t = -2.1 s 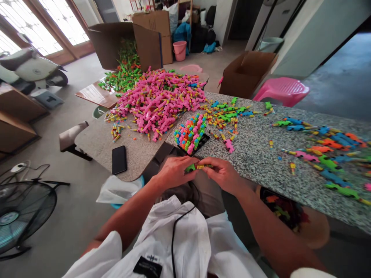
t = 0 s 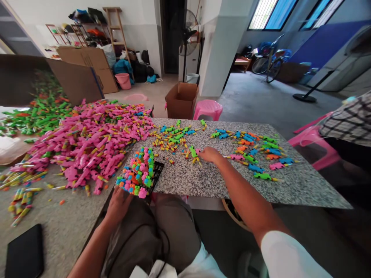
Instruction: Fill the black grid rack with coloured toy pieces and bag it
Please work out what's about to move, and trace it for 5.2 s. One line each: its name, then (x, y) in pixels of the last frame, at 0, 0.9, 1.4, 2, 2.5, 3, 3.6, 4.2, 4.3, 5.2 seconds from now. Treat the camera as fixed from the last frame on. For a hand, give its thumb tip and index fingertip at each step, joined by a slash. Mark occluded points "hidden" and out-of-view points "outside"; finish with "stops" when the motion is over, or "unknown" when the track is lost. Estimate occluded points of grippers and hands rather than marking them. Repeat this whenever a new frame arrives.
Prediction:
black grid rack with coloured toys: (139, 175) (142, 173) (142, 172) (143, 173) (142, 173) (142, 171) (139, 179) (140, 183) (138, 182) (132, 177)
blue toy piece with yellow tip: hidden (191, 136) (161, 169) (159, 171) (156, 172) hidden hidden hidden hidden hidden
left hand: (133, 193)/(131, 187) (135, 192)/(134, 185) (136, 191)/(135, 183) (136, 191)/(135, 183) (136, 191)/(135, 183) (135, 191)/(134, 183) (131, 199)/(131, 188) (130, 200)/(130, 188) (128, 200)/(129, 189) (123, 197)/(123, 192)
right hand: (199, 153)/(202, 155) (194, 145)/(194, 144) (158, 177)/(158, 176) (157, 178)/(156, 177) (156, 179)/(156, 178) unknown

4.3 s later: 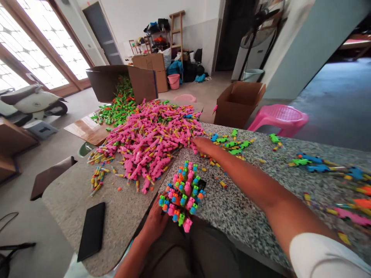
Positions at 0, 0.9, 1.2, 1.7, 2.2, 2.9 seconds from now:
black grid rack with coloured toys: (183, 195) (176, 185) stops
pink toy piece with yellow tip: hidden hidden (204, 169) (196, 175) hidden hidden
left hand: (171, 212)/(173, 199) (166, 205)/(166, 197) (167, 205)/(166, 195) (170, 206)/(169, 196) (170, 205)/(168, 196) (167, 205)/(167, 197)

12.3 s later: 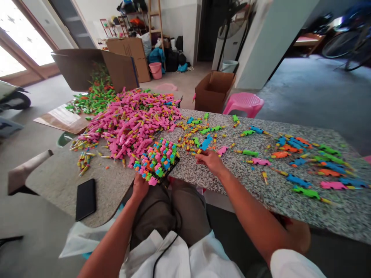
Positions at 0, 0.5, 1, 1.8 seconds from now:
black grid rack with coloured toys: hidden (159, 161) (160, 161) (170, 160)
blue toy piece with yellow tip: (206, 144) (181, 151) (177, 151) hidden
right hand: (196, 155)/(197, 154) (176, 157)/(178, 160) (176, 158)/(177, 158) (192, 181)/(188, 178)

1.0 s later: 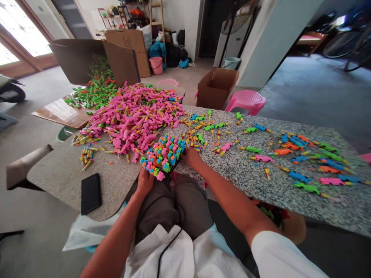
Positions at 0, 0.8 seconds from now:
black grid rack with coloured toys: (164, 157) (175, 156)
left hand: (154, 171)/(153, 164) (172, 178)/(173, 173)
right hand: (181, 154)/(181, 154) (197, 176)/(193, 174)

